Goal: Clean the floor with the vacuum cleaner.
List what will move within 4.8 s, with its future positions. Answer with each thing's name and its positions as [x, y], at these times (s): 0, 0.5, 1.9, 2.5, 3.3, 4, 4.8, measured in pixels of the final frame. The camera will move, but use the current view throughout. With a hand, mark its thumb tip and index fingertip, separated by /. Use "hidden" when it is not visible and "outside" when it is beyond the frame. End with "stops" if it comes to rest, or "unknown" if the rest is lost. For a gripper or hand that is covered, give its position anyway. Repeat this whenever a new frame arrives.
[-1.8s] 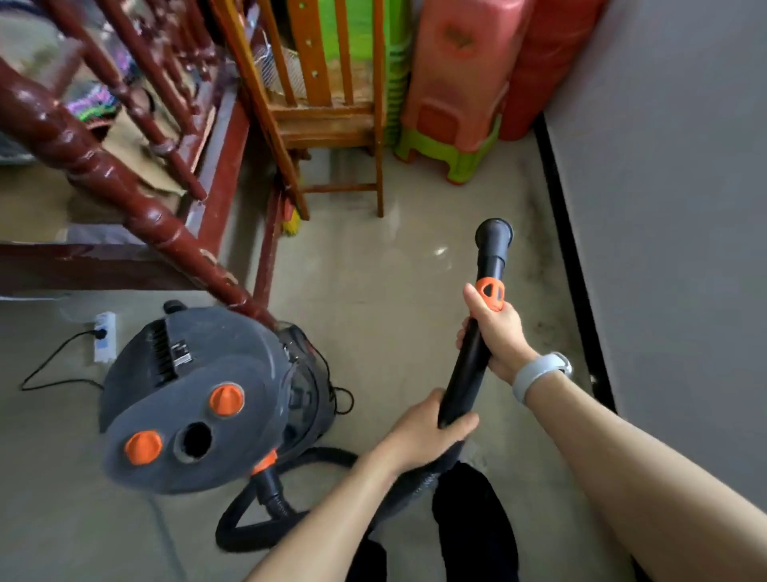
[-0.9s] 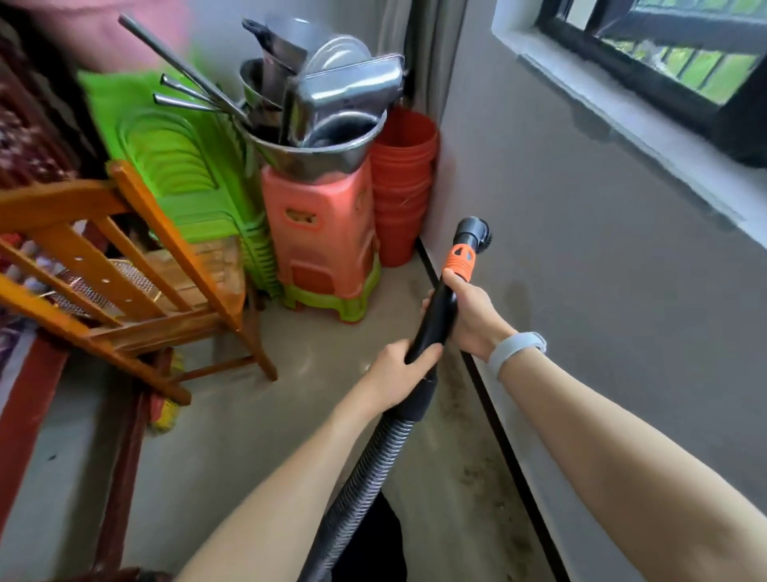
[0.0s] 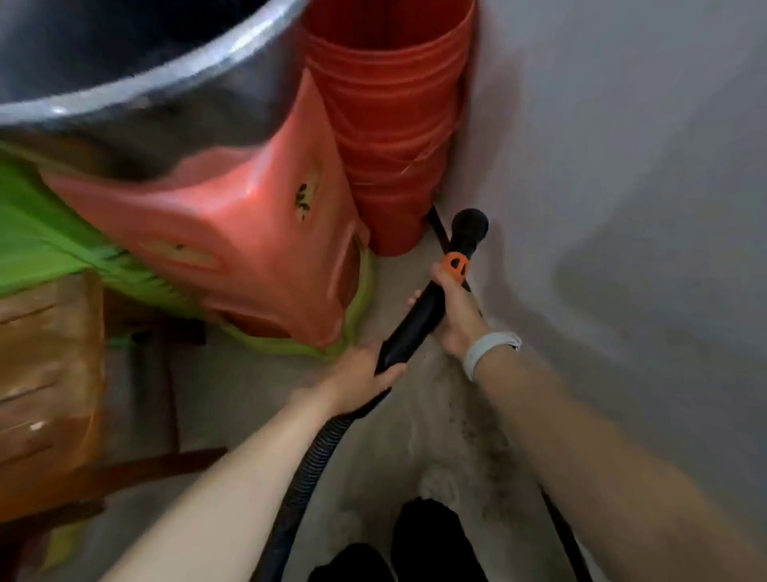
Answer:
black vacuum hose with orange-collared handle and brush nozzle: [419, 318] [379, 335] [417, 318] [392, 327] [405, 320] [404, 336] [390, 339]
left hand: [403, 360]/[390, 358] [374, 355]/[363, 346] [413, 333]/[407, 337] [392, 349]/[388, 344] [406, 331]/[399, 335] [403, 349]/[393, 349] [390, 352]/[382, 354]
right hand: [428, 268]/[425, 283] [380, 311]/[382, 314] [417, 291]/[419, 296] [392, 293]/[390, 302] [410, 295]/[408, 300] [412, 314]/[412, 318] [398, 312]/[396, 320]

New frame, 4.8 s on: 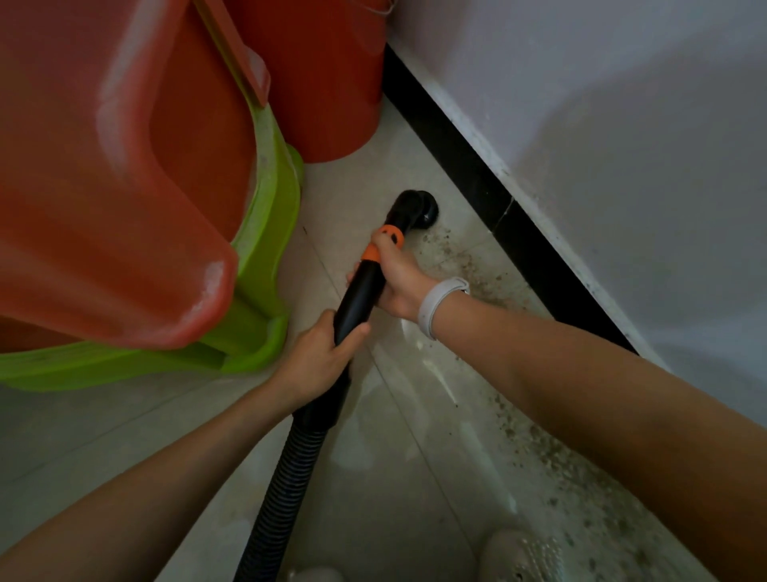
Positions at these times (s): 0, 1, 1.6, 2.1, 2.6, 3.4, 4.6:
black vacuum hose with orange-collared handle and brush nozzle: [361, 295] [337, 300] [356, 281] [398, 307] [408, 281] [437, 359] [317, 395]
left hand: [365, 323]/[349, 332] [347, 321]/[337, 333] [367, 296]/[354, 311] [402, 327]/[386, 339] [417, 297]/[403, 314] [435, 384]/[417, 389] [326, 413]/[321, 434]
right hand: [366, 236]/[365, 255] [336, 243]/[333, 264] [360, 223]/[353, 246] [419, 252]/[405, 273] [420, 227]/[414, 244] [465, 308]/[456, 322] [309, 334]/[313, 347]

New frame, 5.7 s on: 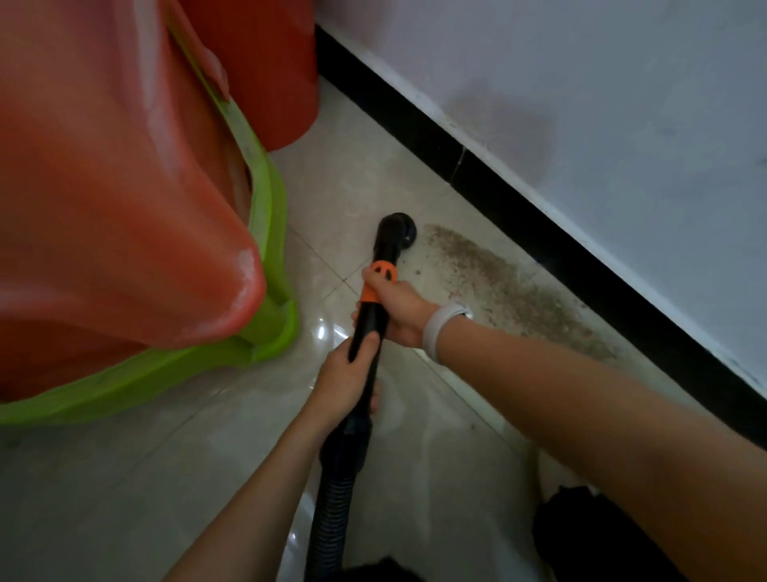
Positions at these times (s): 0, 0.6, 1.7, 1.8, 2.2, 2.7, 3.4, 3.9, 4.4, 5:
black vacuum hose with orange-collared handle and brush nozzle: [370, 324] [369, 389] [363, 380] [359, 372] [388, 346] [440, 400] [381, 349] [399, 321] [442, 355] [477, 385]
left hand: [376, 332]/[374, 358] [378, 399]/[377, 425] [359, 386]/[368, 422] [356, 377]/[366, 412] [393, 352]/[393, 388] [441, 410]/[429, 441] [380, 360]/[382, 393] [403, 327]/[402, 364] [447, 363]/[438, 397] [482, 394]/[466, 424]
right hand: [361, 272]/[366, 292] [373, 329]/[368, 350] [362, 321]/[359, 347] [356, 310]/[354, 337] [395, 280]/[390, 301] [459, 332]/[455, 350] [382, 284]/[382, 297] [400, 258]/[400, 276] [454, 291]/[451, 309] [503, 326]/[492, 335]

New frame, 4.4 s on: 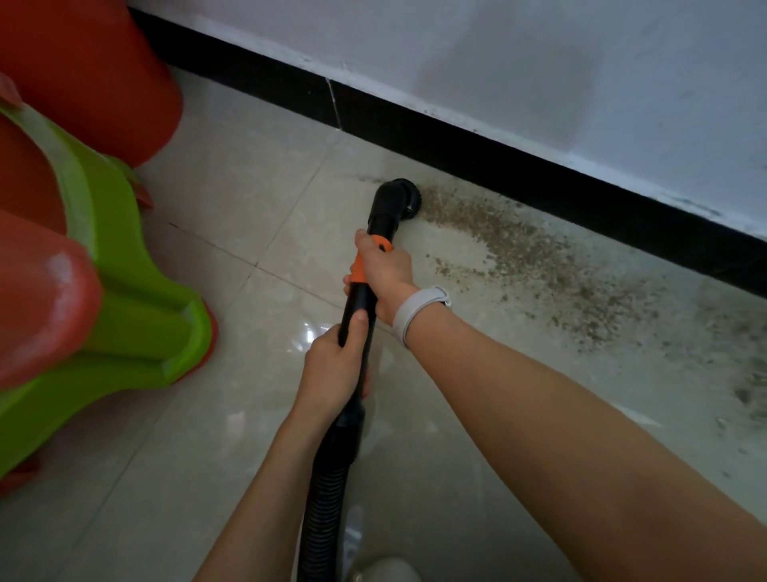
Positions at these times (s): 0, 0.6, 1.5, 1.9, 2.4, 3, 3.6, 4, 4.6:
black vacuum hose with orange-collared handle and brush nozzle: [360, 304] [407, 322] [332, 260] [398, 268] [439, 289] [498, 317] [589, 344] [639, 356] [424, 328]
left hand: [360, 309]/[366, 349] [406, 329]/[404, 367] [330, 262]/[345, 309] [400, 269]/[401, 315] [440, 293]/[439, 336] [501, 321]/[491, 362] [593, 350]/[569, 386] [643, 364]/[616, 399] [422, 335]/[423, 384]
right hand: [355, 232]/[360, 253] [417, 251]/[415, 266] [328, 212]/[326, 230] [400, 218]/[394, 237] [446, 237]/[441, 255] [515, 268]/[507, 280] [620, 299]/[607, 309] [670, 312]/[666, 324] [429, 272]/[431, 290]

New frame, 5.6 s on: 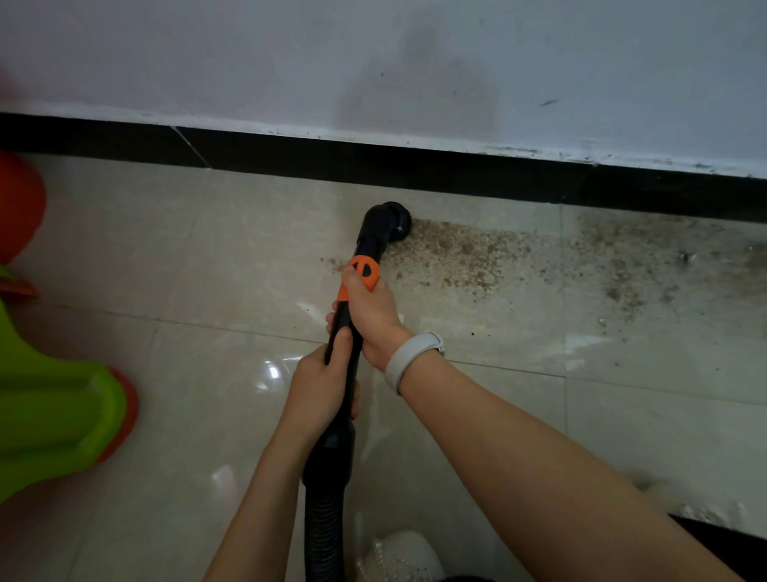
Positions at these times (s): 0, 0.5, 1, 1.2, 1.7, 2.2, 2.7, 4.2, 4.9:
black vacuum hose with orange-collared handle and brush nozzle: [346, 322] [387, 328] [440, 319] [472, 312] [507, 317] [320, 361] [299, 378] [474, 348] [327, 380]
left hand: [345, 327]/[356, 370] [387, 333]/[392, 375] [443, 326]/[437, 366] [478, 317]/[468, 360] [515, 322]/[497, 362] [319, 369]/[335, 412] [296, 387]/[317, 428] [480, 354]/[467, 394] [325, 391]/[337, 430]
right hand: [343, 271]/[343, 286] [393, 276]/[390, 292] [454, 269]/[447, 288] [487, 264]/[478, 282] [519, 268]/[508, 285] [313, 301]/[315, 326] [288, 321]/[290, 343] [496, 291]/[486, 314] [324, 308]/[324, 336]

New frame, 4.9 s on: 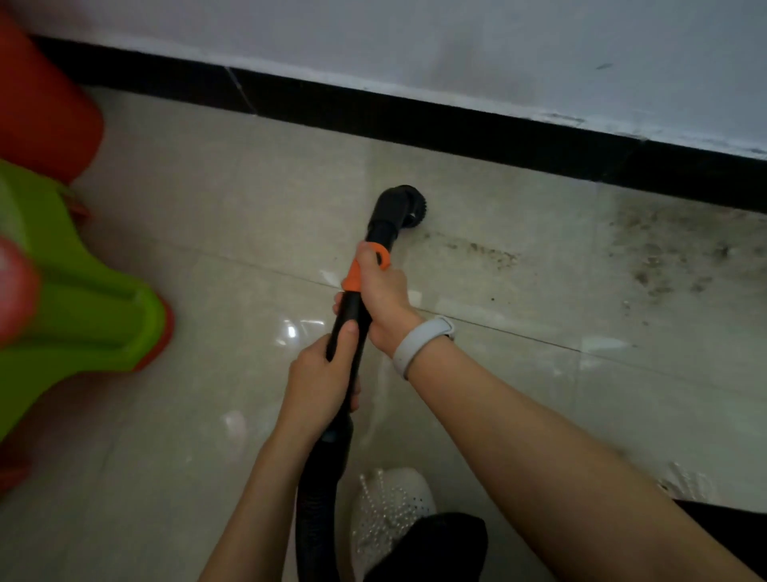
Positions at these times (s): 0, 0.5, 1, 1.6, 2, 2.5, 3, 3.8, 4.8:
black vacuum hose with orange-collared handle and brush nozzle: [352, 313] [260, 411] [318, 348] [348, 334] [347, 329] [429, 339] [449, 355] [235, 399] [377, 451]
left hand: [350, 321]/[356, 360] [255, 419]/[271, 458] [317, 355]/[324, 396] [345, 341]/[351, 381] [344, 337]/[350, 376] [427, 346]/[421, 380] [448, 363]/[437, 397] [245, 398]/[257, 432] [393, 458]/[384, 494]
right hand: [357, 248]/[354, 273] [250, 344]/[253, 366] [316, 284]/[316, 307] [355, 272]/[350, 296] [353, 266]/[347, 292] [449, 279]/[438, 301] [474, 298]/[463, 321] [212, 312]/[215, 336] [396, 365]/[398, 374]

